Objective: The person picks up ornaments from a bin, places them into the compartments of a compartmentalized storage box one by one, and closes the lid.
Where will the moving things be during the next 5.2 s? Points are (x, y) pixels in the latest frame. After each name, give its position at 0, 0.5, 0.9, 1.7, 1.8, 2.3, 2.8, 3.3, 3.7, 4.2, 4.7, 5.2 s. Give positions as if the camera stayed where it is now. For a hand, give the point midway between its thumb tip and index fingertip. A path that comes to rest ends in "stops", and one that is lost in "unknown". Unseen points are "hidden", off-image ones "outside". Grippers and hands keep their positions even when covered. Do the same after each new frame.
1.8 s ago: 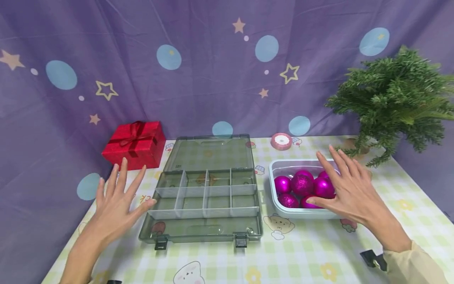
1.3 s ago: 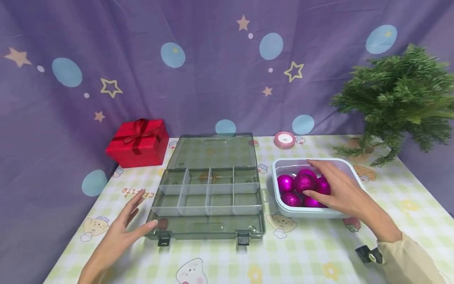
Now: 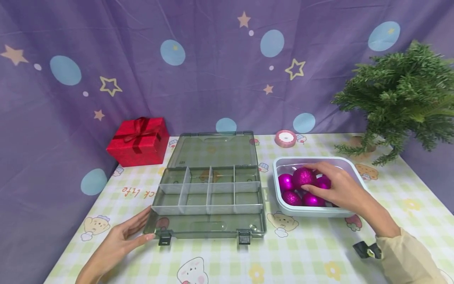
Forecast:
glittery magenta ball ornament: (304, 178) (293, 173) (281, 169) (257, 167) (255, 168) (252, 171) (244, 177) stops
right hand: (298, 178) (288, 173) (276, 168) (250, 166) (248, 167) (245, 167) (251, 165) (272, 164) (296, 166) (314, 173) (319, 181) (318, 186)

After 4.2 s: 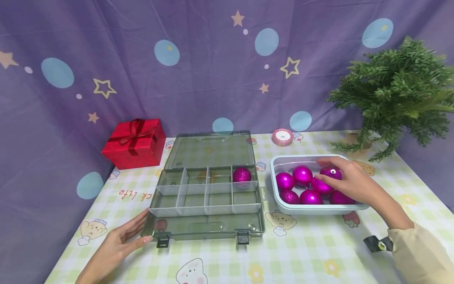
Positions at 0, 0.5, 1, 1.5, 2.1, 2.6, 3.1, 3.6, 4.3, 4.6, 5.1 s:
satin magenta ball ornament: (321, 185) (321, 185) (321, 184) (321, 184) (315, 176) (299, 170) (281, 165) (263, 163) (241, 165) (233, 166) (226, 167)
right hand: (311, 171) (316, 180) (315, 184) (314, 184) (310, 176) (296, 170) (278, 164) (260, 161) (235, 163) (228, 165) (220, 166)

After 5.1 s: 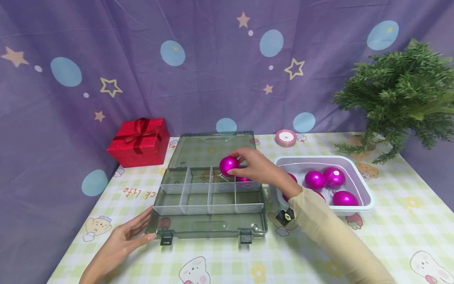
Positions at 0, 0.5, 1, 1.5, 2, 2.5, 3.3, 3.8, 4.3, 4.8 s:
satin magenta ball ornament: (229, 166) (224, 179) stops
satin magenta ball ornament: (287, 183) (287, 183) (287, 183) (287, 183) (287, 183) (287, 183) (288, 180) (289, 177) (290, 169) (280, 166)
right hand: (224, 165) (226, 164) (253, 161) (275, 166) (285, 172) (284, 178) (280, 179) (282, 175) (285, 169) (275, 166)

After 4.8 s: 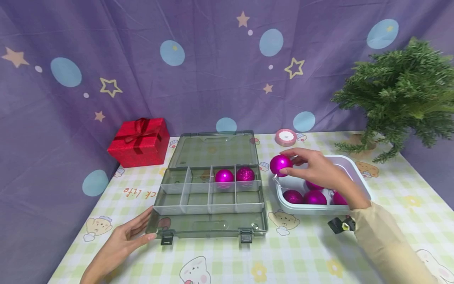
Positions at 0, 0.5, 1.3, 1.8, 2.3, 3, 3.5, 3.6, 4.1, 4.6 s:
satin magenta ball ornament: (280, 166) (262, 164) (231, 162) (216, 164) (205, 165) (197, 171) (196, 172) (196, 172) (200, 172) (199, 178)
right hand: (275, 165) (257, 163) (226, 161) (209, 163) (197, 164) (195, 164) (195, 166) (192, 168) (193, 169) (198, 170)

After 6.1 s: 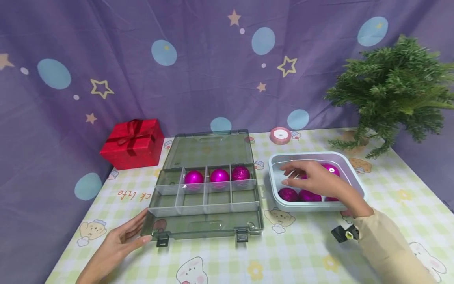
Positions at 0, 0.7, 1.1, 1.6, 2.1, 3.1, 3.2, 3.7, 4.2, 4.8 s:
glittery magenta ball ornament: (287, 195) (287, 195) (287, 194) (288, 189) (287, 177) (239, 165) (233, 165) (207, 164) (187, 164) (175, 162)
right hand: (277, 178) (281, 194) (280, 195) (282, 187) (284, 175) (235, 163) (230, 163) (203, 162) (182, 161) (169, 159)

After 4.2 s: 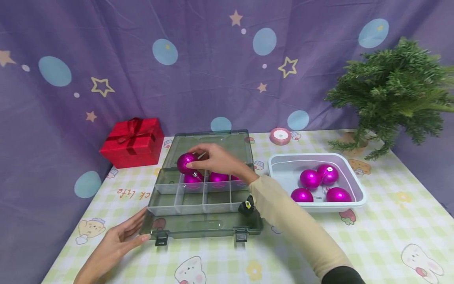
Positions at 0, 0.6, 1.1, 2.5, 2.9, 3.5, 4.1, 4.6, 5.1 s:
glittery magenta ball ornament: (187, 163) (175, 162) (169, 179) stops
right hand: (182, 161) (169, 158) (173, 156) (256, 162) (281, 168) (298, 183) (299, 191) (296, 194) (296, 189)

